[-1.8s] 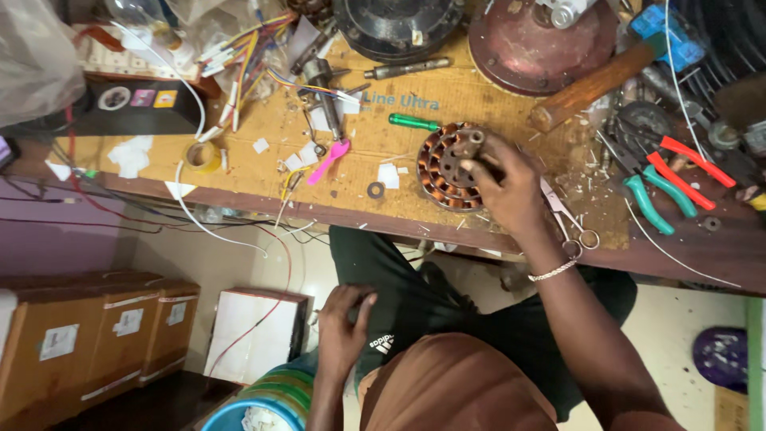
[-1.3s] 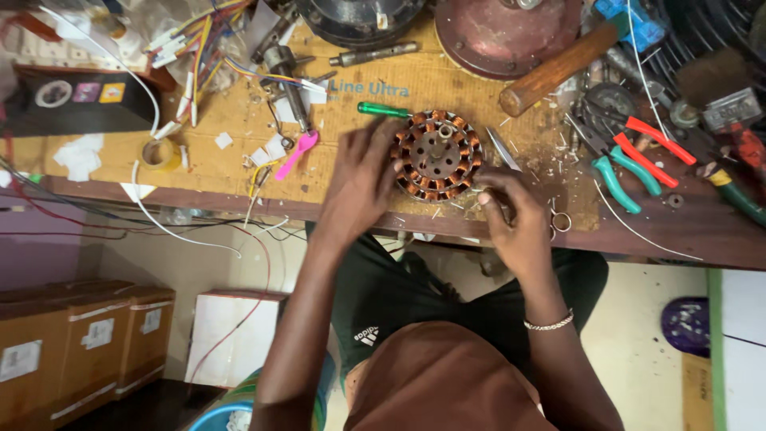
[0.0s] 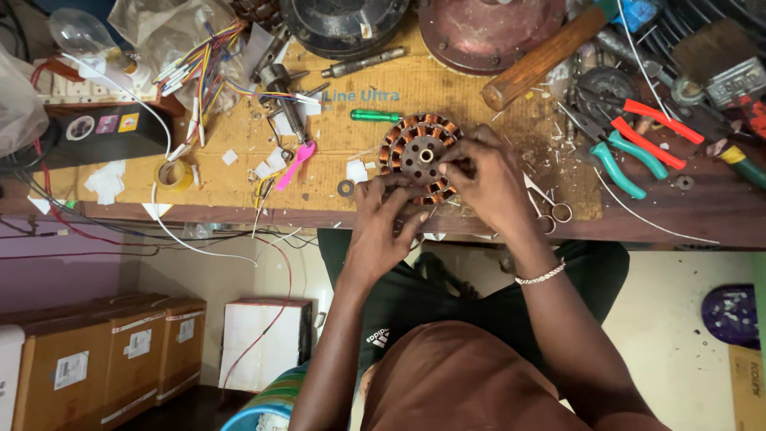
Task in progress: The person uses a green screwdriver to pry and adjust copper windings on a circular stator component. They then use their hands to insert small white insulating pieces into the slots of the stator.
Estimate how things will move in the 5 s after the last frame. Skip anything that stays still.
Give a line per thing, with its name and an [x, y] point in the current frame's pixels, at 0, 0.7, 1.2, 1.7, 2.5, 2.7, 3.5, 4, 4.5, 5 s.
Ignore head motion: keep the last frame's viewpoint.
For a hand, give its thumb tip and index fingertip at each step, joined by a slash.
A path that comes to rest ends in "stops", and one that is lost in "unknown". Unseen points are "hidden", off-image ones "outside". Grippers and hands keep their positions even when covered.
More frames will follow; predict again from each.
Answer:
left hand: [423, 218]/[421, 192] [455, 227]/[456, 211] [431, 245]/[430, 243] [418, 234]/[411, 228] [451, 207]/[453, 192] [451, 204]/[443, 180] [449, 206]/[453, 188] [448, 206]/[451, 191] [446, 205]/[453, 191] [421, 213]/[431, 169]
right hand: [441, 171]/[449, 157] [461, 228]/[468, 220] [448, 246]/[452, 237] [484, 232]/[488, 230] [486, 206]/[492, 210] [482, 211]/[488, 213] [473, 219]/[480, 216] [475, 214]/[480, 213] [496, 236]/[496, 215] [499, 216]/[502, 195]

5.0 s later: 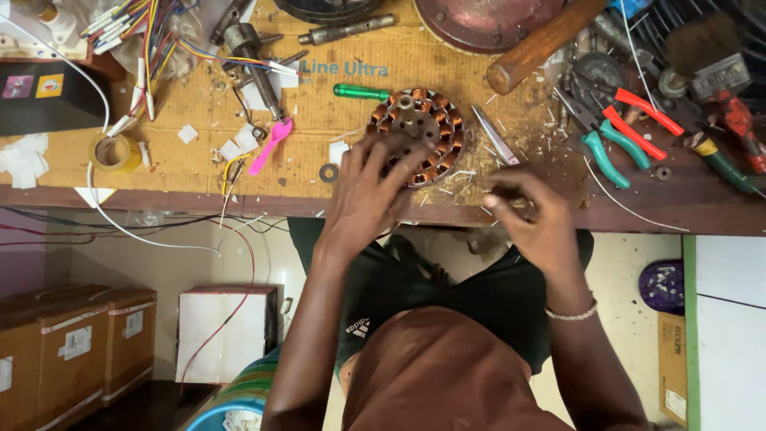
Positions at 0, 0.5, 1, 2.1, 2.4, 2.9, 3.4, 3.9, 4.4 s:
left hand: [408, 198]/[423, 151] [411, 193]/[416, 154] [410, 194]/[417, 153] [408, 195]/[414, 155] [409, 196]/[414, 157] [409, 195]/[414, 156] [407, 195]/[414, 155] [411, 195]/[415, 156] [407, 194]/[393, 154]
right hand: [488, 201]/[492, 179] [457, 159]/[461, 150] [459, 159]/[457, 149] [452, 175]/[448, 152] [465, 174]/[459, 158] [458, 172]/[446, 145] [463, 186]/[452, 140] [465, 171]/[453, 153] [465, 176]/[448, 154]

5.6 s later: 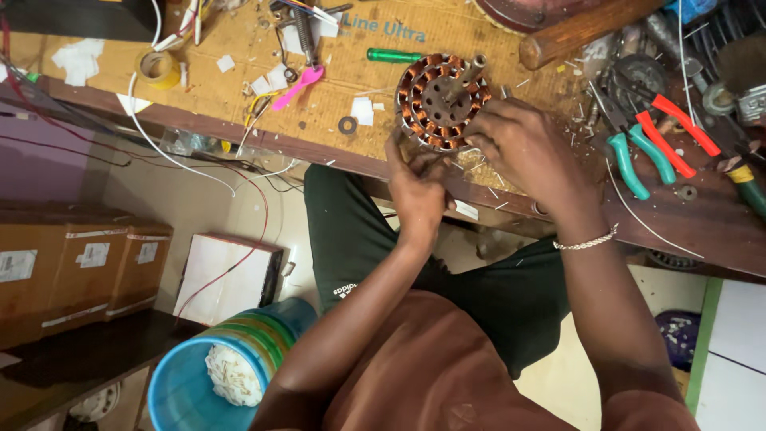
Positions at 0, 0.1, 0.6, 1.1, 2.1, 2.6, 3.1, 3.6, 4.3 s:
left hand: [444, 163]/[402, 125] [445, 162]/[406, 125] [434, 189]/[399, 154] [438, 256]/[412, 191] [439, 70]/[431, 67] [433, 114]/[422, 100] [433, 148]/[439, 133] [420, 131]/[424, 124] [431, 148]/[425, 139]
right hand: [480, 143]/[472, 128] [482, 141]/[475, 126] [484, 158]/[490, 111] [460, 187]/[461, 186] [450, 169]/[454, 170] [442, 161]/[446, 161] [440, 165]/[444, 159] [441, 163]/[446, 159] [446, 161]/[448, 164]

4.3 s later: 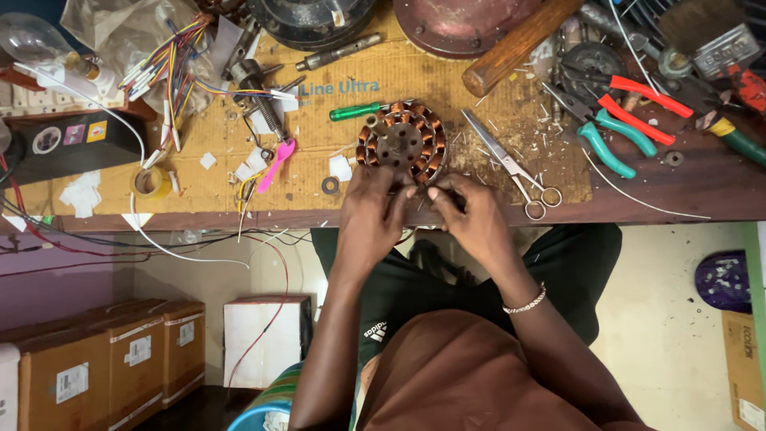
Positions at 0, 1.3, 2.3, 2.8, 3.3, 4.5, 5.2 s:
left hand: [410, 190]/[402, 183] [431, 280]/[433, 230] [421, 216]/[428, 200] [434, 204]/[428, 182] [436, 205]/[424, 167] [438, 205]/[438, 192] [426, 213]/[431, 198]
right hand: [430, 193]/[434, 194] [445, 281]/[447, 258] [534, 225]/[529, 227] [482, 202]/[488, 212] [473, 198]/[480, 210] [483, 192]/[483, 205] [459, 290]/[451, 244]

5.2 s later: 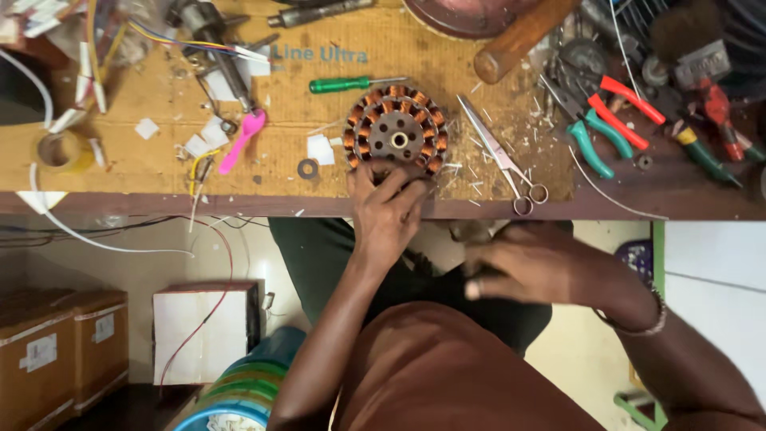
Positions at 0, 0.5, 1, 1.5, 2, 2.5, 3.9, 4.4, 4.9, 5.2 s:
small white insulating piece: [323, 154] [323, 154] [323, 154] [323, 154] [323, 154] [323, 154] [323, 154] [323, 154] [343, 197] [344, 204]
left hand: [416, 200]/[427, 185] [412, 196]/[424, 183] [413, 203]/[418, 185] [418, 188]/[422, 181] [421, 186]/[423, 178] [423, 186]/[425, 180] [418, 188]/[421, 180] [412, 198]/[394, 172] [349, 225]/[338, 199] [335, 220]/[340, 211]
right hand: [457, 283]/[444, 234] [453, 281]/[427, 243] [460, 243]/[434, 202] [471, 213]/[450, 173] [491, 218]/[506, 202] [494, 197]/[508, 157] [446, 186]/[448, 175] [536, 272]/[542, 270] [521, 258]/[519, 255] [448, 258]/[448, 251]

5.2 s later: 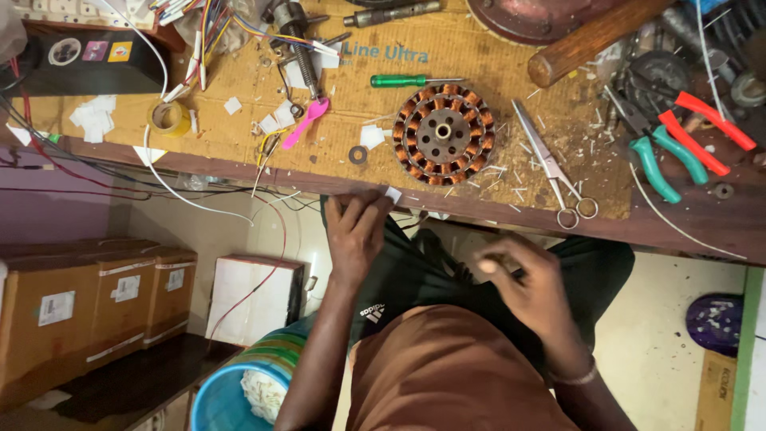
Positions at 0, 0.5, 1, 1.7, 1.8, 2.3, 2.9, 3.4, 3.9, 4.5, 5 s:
circular stator with copper windings: [443, 134] [443, 134] [443, 134] [443, 134] [443, 134] [443, 134] [453, 128] [460, 129] [463, 126] [465, 127] [466, 134]
small white insulating piece: [393, 194] [415, 233] [459, 271] [463, 261] [461, 260] [488, 259] [487, 170] hidden hidden hidden [481, 180]
left hand: [382, 208]/[388, 199] [405, 238]/[415, 224] [454, 270]/[456, 270] [455, 265]/[455, 266] [453, 264]/[453, 264] [485, 207]/[470, 192] [463, 172]/[462, 160] [464, 171]/[463, 162] [469, 171]/[470, 160] [469, 167]/[468, 155] [465, 179]/[468, 165]
right hand: [485, 262]/[485, 254] [455, 258]/[456, 236] [469, 275]/[470, 268] [467, 267]/[469, 255] [467, 266]/[466, 256] [495, 256]/[487, 255] [497, 178]/[505, 170] [495, 193]/[496, 160] [492, 178]/[502, 154] [489, 175]/[497, 163] [498, 184]/[502, 168]

